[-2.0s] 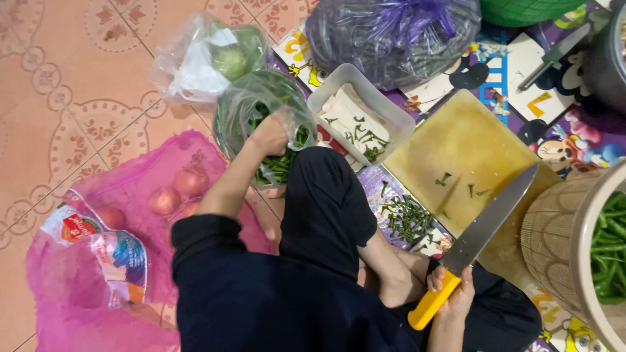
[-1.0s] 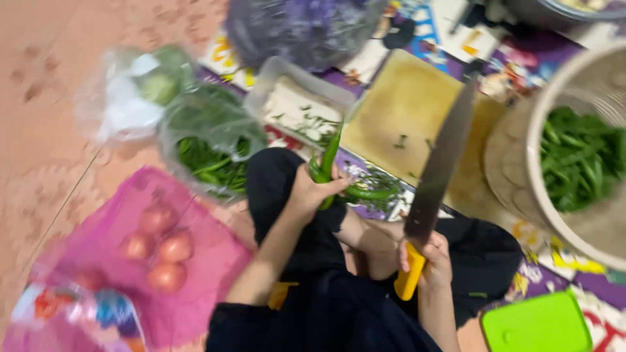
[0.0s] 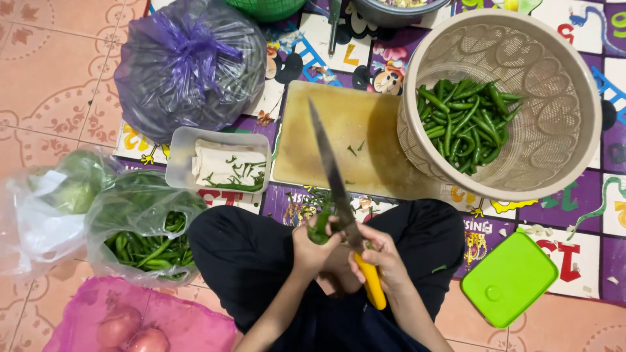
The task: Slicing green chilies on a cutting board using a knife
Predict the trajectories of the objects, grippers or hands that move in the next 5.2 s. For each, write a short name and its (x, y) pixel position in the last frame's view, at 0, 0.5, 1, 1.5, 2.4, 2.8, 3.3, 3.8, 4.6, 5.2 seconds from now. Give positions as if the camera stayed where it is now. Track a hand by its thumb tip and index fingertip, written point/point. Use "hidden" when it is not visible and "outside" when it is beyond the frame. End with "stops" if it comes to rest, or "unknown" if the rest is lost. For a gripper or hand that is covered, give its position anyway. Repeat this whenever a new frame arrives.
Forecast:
large knife with yellow handle: (342, 203) (383, 194) (379, 196) (369, 202) (364, 207) (352, 211) (374, 202) (378, 202) (375, 192) (378, 189)
handful of green chilies: (321, 223) (308, 218) (308, 221) (319, 227) (323, 241) (313, 234) (317, 228) (425, 144) (336, 221) (343, 230)
left hand: (343, 235)/(330, 237) (324, 221)/(312, 215) (317, 223)/(314, 207) (333, 238)/(334, 223) (345, 255)/(339, 243) (339, 253)/(323, 240) (331, 251)/(329, 236) (446, 152)/(444, 131) (342, 234)/(331, 227) (343, 245)/(337, 238)
right hand: (365, 257)/(353, 224) (393, 265)/(363, 229) (398, 253)/(362, 234) (397, 256)/(367, 240) (383, 268)/(361, 237) (374, 261)/(350, 239) (394, 237)/(372, 240) (389, 209)/(376, 218) (399, 254)/(379, 215) (400, 251)/(375, 233)

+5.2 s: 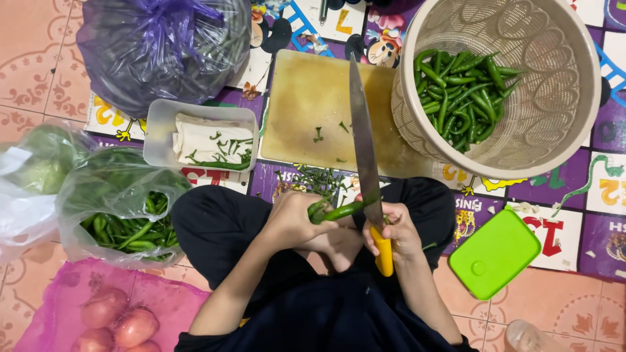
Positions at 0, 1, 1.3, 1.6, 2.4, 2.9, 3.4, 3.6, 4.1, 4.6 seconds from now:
large knife with yellow handle: (368, 168) (368, 169) (374, 167) (365, 149) (370, 141) (363, 145) (368, 163) (365, 166) (353, 174) (367, 162)
handful of green chilies: (331, 211) (471, 63) (293, 127) (293, 166) (298, 210) (320, 186) (327, 201) (337, 209) (441, 96) (306, 178)
left hand: (331, 226)/(324, 219) (518, 67)/(497, 74) (281, 106)/(269, 99) (268, 146)/(264, 146) (328, 215)/(317, 215) (332, 177)/(323, 172) (347, 198)/(343, 191) (355, 211)/(352, 200) (485, 86)/(453, 72) (328, 183)/(320, 166)
right hand: (388, 234)/(363, 214) (380, 179)/(366, 200) (385, 189)/(368, 197) (373, 215)/(356, 194) (382, 212)/(347, 184) (369, 210)/(362, 181) (387, 197)/(367, 227) (380, 187)/(361, 209) (364, 185)/(350, 204) (379, 214)/(361, 203)

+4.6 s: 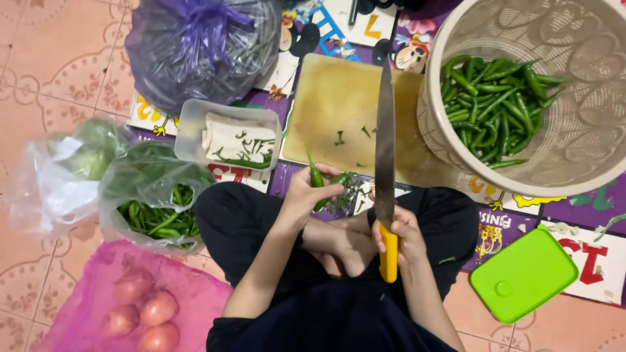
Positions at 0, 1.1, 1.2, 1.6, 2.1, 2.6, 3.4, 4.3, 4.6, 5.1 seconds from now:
large knife with yellow handle: (385, 171) (374, 168) (373, 172) (385, 199) (367, 161) (373, 159) (372, 180) (366, 171) stops
handful of green chilies: (323, 185) (339, 211) (367, 204) (441, 114) (343, 194) (341, 205) hidden hidden hidden hidden
left hand: (345, 190)/(338, 174) (355, 210)/(356, 201) (382, 195)/(383, 187) (450, 117)/(440, 99) (355, 201)/(348, 185) (359, 204)/(352, 199) (469, 162)/(464, 90) (180, 172)/(113, 172) (190, 170)/(144, 142) (154, 157)/(134, 144)
right hand: (395, 224)/(377, 212) (383, 219)/(369, 201) (382, 218)/(383, 214) (389, 218)/(380, 217) (378, 233)/(367, 193) (384, 231)/(361, 204) (392, 196)/(381, 192) (374, 188)/(360, 185) stops

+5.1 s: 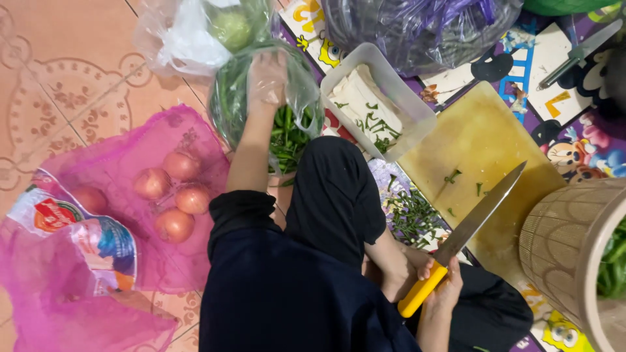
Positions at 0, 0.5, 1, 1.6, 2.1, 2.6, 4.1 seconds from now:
large knife with yellow handle: (459, 240) (457, 238) (456, 237) (455, 239) (454, 238) (454, 238) (444, 233)
left hand: (281, 74)/(276, 49) (286, 91)/(278, 92) (279, 157)/(261, 123) (275, 130)/(255, 118) (259, 129)/(251, 111) (266, 139)/(282, 130) (285, 185)/(296, 160)
right hand: (456, 257)/(441, 242) (452, 258)/(436, 245) (450, 258)/(437, 242) (450, 257)/(436, 241) (449, 257)/(434, 242) (449, 257)/(433, 243) (439, 257)/(425, 238)

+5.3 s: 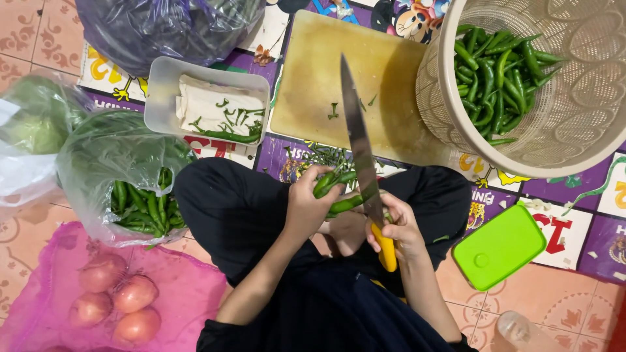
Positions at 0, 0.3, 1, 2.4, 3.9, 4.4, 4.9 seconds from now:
large knife with yellow handle: (366, 168) (349, 189) (292, 217) (385, 172) (352, 181) (362, 168) (363, 164)
handful of green chilies: (335, 192) (334, 192) (335, 195) (341, 191) (332, 181) (315, 182) (329, 194)
left hand: (337, 184)/(332, 170) (342, 189)/(334, 171) (336, 204)/(336, 187) (350, 195)/(341, 178) (328, 170)/(331, 173) (322, 183)/(320, 173) (348, 203)/(335, 188)
right hand: (384, 233)/(375, 193) (374, 243)/(363, 196) (345, 262)/(348, 212) (390, 240)/(384, 197) (359, 221)/(356, 180) (375, 218)/(368, 183) (383, 226)/(357, 205)

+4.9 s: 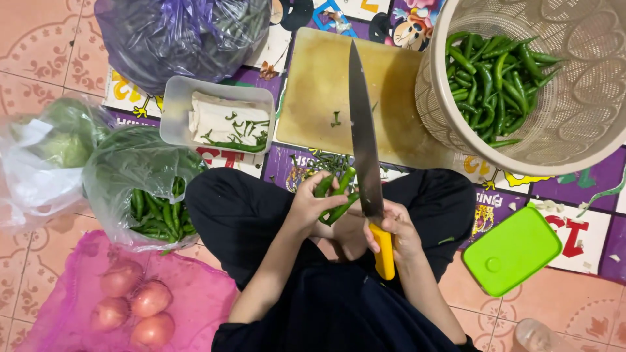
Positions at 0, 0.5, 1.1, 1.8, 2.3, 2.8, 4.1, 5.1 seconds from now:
large knife with yellow handle: (368, 164) (361, 170) (334, 187) (373, 159) (364, 168) (368, 170) (347, 162) (341, 158)
handful of green chilies: (335, 194) (335, 194) (330, 193) (329, 199) (523, 43) (311, 138) (327, 166) (323, 156)
left hand: (353, 202)/(340, 188) (351, 205)/(334, 187) (341, 207)/(329, 192) (341, 212)/(321, 201) (550, 49)/(536, 31) (326, 146)/(325, 132) (333, 173)/(332, 169) (326, 170)/(321, 168)
right hand: (388, 224)/(363, 205) (384, 235)/(369, 197) (366, 243)/(364, 194) (385, 200)/(365, 199) (375, 183)/(362, 202) (379, 189)/(374, 194) (358, 181)/(353, 176) (350, 173)/(339, 164)

